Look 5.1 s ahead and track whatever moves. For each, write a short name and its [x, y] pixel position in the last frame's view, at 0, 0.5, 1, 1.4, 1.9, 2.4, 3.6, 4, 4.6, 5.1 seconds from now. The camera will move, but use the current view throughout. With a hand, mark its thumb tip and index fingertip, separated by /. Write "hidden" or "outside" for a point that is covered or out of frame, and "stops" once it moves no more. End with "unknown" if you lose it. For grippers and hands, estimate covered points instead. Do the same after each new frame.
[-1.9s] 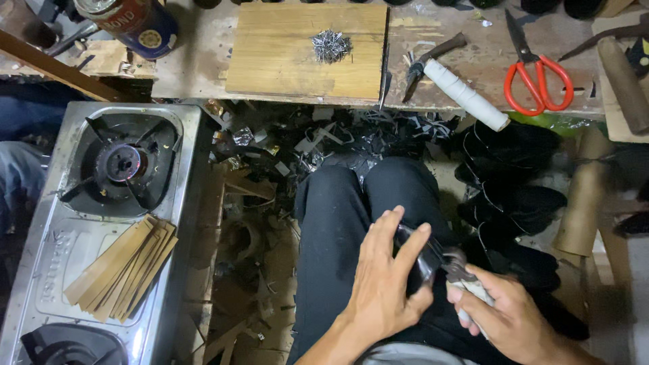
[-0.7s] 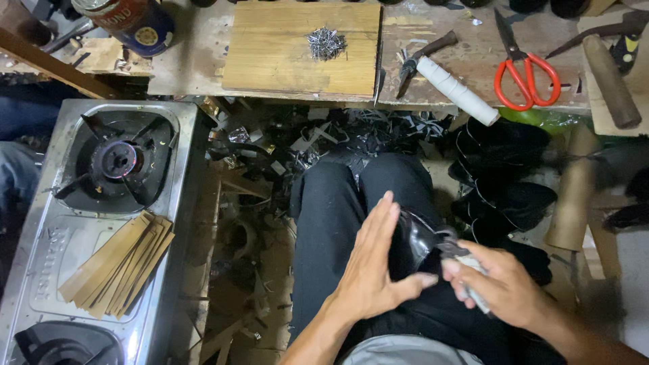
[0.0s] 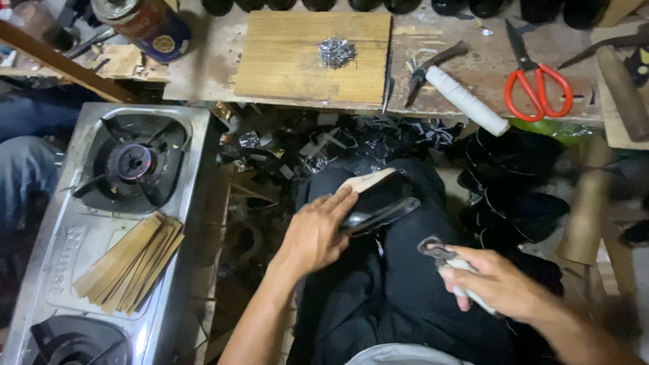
lasting pincers with white-wrapped handles: [454, 270] [396, 229] [399, 230] [400, 234] [422, 218] [414, 214] [374, 247] [373, 247] [387, 249] [414, 228]
left hand: [349, 239]/[354, 194] [361, 219]/[359, 185] [360, 226]/[364, 190] [382, 212]/[382, 183] [384, 208]/[380, 181] [377, 204]/[376, 173] [339, 234]/[341, 206] [354, 220]/[354, 196] [356, 225]/[356, 195] [355, 218]/[353, 190]
right hand: [444, 275]/[437, 267] [396, 236]/[391, 218] [403, 241]/[402, 223] [402, 243]/[399, 238] [425, 230]/[424, 205] [411, 217]/[418, 214] [382, 258]/[371, 226] [378, 256]/[373, 225] [384, 257]/[381, 256] [400, 232]/[403, 229]

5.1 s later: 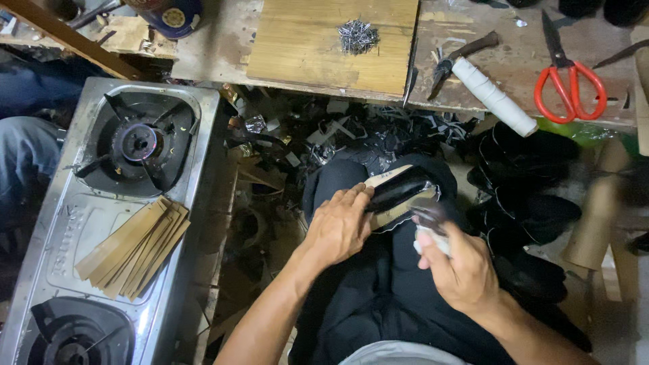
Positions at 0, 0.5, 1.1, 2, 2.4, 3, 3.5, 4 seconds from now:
lasting pincers with white-wrapped handles: [431, 233] [406, 230] [390, 252] [383, 256] [383, 250] [406, 254] [385, 231] [388, 246]
left hand: [368, 218]/[368, 189] [351, 230]/[354, 187] [348, 234]/[347, 188] [355, 245]/[354, 199] [355, 239]/[355, 197] [357, 230]/[363, 193] [348, 230]/[358, 188] [345, 235]/[358, 187]
right hand: [416, 237]/[419, 233] [405, 236]/[415, 237] [388, 252]/[385, 259] [389, 267]/[379, 235] [389, 260]/[387, 240] [394, 255]/[393, 240] [382, 241]/[391, 240] [373, 247]/[379, 240]

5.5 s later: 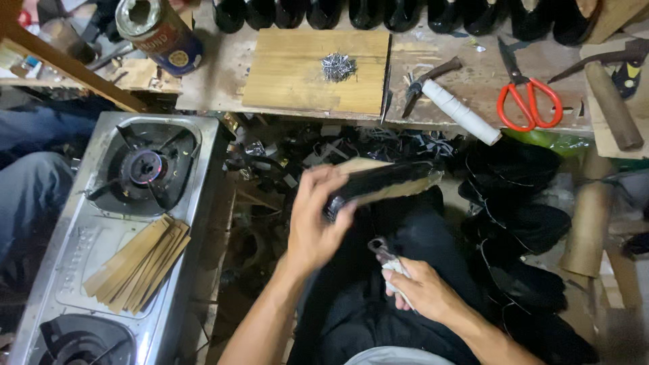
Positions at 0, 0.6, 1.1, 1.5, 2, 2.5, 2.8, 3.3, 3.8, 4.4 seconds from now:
black shoe on a wooden last: [380, 185] [367, 205] [376, 207] [374, 205] [378, 201] [383, 195] [382, 193] [373, 193] [366, 190] [366, 190]
lasting pincers with white-wrapped handles: [392, 269] [374, 248] [375, 248] [395, 240] [409, 233] [411, 231] [409, 219] [400, 211] [383, 217] [399, 197]
left hand: [354, 205]/[345, 173] [340, 245]/[345, 214] [352, 234]/[354, 203] [357, 229]/[360, 197] [361, 227]/[366, 195] [384, 207]/[381, 178] [370, 212]/[377, 174] [335, 211]/[338, 185] [319, 209]/[323, 194] [317, 206]/[322, 193]
right hand: [388, 272]/[388, 282] [374, 259]/[372, 234] [380, 263]/[381, 234] [392, 249]/[384, 242] [410, 241]/[405, 218] [412, 240]/[410, 224] [405, 223]/[412, 227] [396, 212]/[408, 221] [383, 226]/[392, 232] [399, 202]/[405, 205]

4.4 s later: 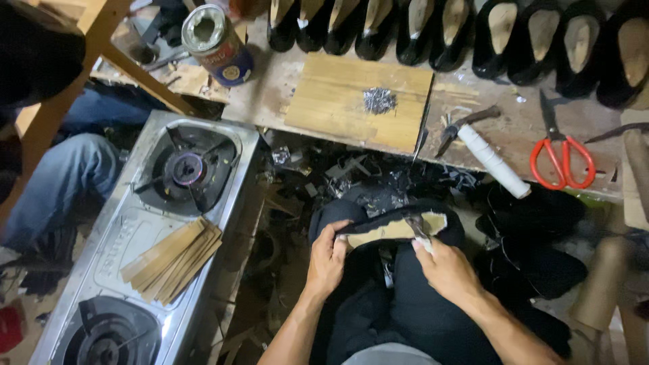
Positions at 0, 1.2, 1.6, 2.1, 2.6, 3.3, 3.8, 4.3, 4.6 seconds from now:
black shoe on a wooden last: [391, 227] [356, 243] [235, 204] [159, 182] [315, 226] [398, 289] [416, 304] [413, 308] [413, 309]
lasting pincers with white-wrapped handles: [423, 240] [428, 262] [390, 234] [414, 229] [377, 208] [448, 262] [447, 281] [442, 287] [430, 284]
left hand: [342, 236]/[348, 223] [309, 233]/[296, 187] [269, 224]/[275, 209] [184, 199]/[139, 192] [289, 246]/[317, 210] [398, 268]/[383, 226] [415, 281]/[414, 243] [397, 245]/[410, 248] [396, 245]/[408, 249]
right hand: [422, 245]/[427, 248] [419, 271]/[410, 255] [382, 244]/[377, 235] [402, 236]/[402, 229] [364, 220]/[363, 208] [436, 272]/[429, 264] [444, 288]/[450, 287] [436, 292]/[439, 300] [424, 284]/[433, 291]

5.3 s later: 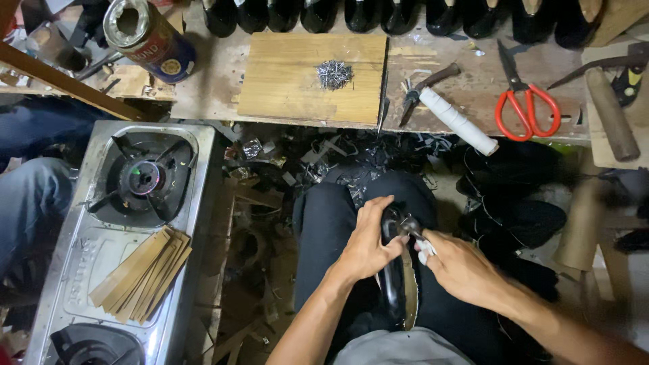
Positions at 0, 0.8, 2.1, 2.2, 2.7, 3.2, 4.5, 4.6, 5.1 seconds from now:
black shoe on a wooden last: [399, 272] [404, 285] [406, 288] [409, 287] [408, 290] [403, 289] [400, 279] [399, 282] [396, 277]
lasting pincers with white-wrapped handles: [424, 243] [431, 256] [432, 267] [434, 266] [435, 268] [425, 274] [467, 293] [420, 261] [432, 279]
left hand: [402, 242]/[390, 198] [407, 241]/[402, 208] [406, 247]/[407, 221] [407, 247]/[409, 220] [408, 253]/[409, 223] [401, 252]/[405, 226] [381, 222]/[394, 220] [377, 220]/[393, 220] [371, 217]/[385, 219]
right hand: [429, 254]/[417, 232] [433, 268]/[424, 248] [431, 277]/[427, 245] [436, 280]/[433, 245] [432, 278]/[430, 253] [427, 285]/[431, 262] [436, 283]/[439, 265] [422, 277]/[432, 271] [417, 275]/[423, 271]

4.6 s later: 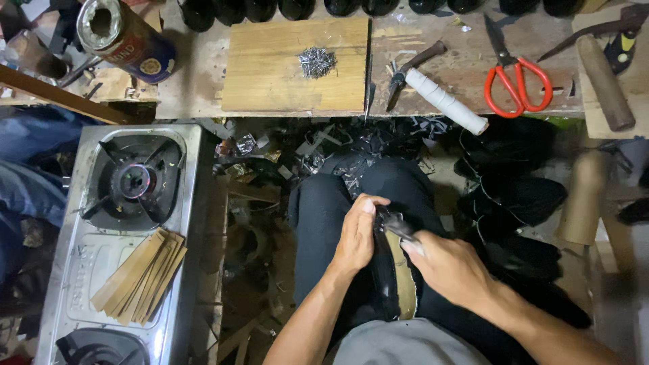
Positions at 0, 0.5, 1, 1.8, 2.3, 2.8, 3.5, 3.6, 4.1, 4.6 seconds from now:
black shoe on a wooden last: [393, 266] [389, 260] [355, 237] [349, 237] [346, 240] [346, 243] [343, 209] [347, 205] [361, 196] [364, 193]
lasting pincers with white-wrapped handles: [410, 242] [424, 260] [385, 236] [361, 233] [357, 251] [359, 260] [419, 302] [415, 298] [422, 302] [422, 302]
hammer with white-wrapped handle: [434, 94] [434, 94] [434, 94] [434, 94] [434, 94] [434, 94] [434, 94] [434, 94] [434, 94] [426, 78]
left hand: [367, 205]/[384, 204] [361, 203]/[376, 203] [326, 214]/[329, 196] [332, 218]/[323, 198] [330, 227]/[328, 210] [334, 239]/[332, 219] [292, 221]/[303, 207] [301, 218]/[304, 196] [337, 235]/[319, 192] [336, 230]/[328, 197]
right hand: [414, 259]/[423, 252] [410, 257]/[416, 253] [385, 246]/[386, 251] [363, 236]/[355, 203] [362, 254]/[355, 219] [361, 265]/[357, 234] [419, 306]/[408, 279] [420, 303]/[409, 274] [400, 265]/[385, 234] [417, 91]/[424, 62]

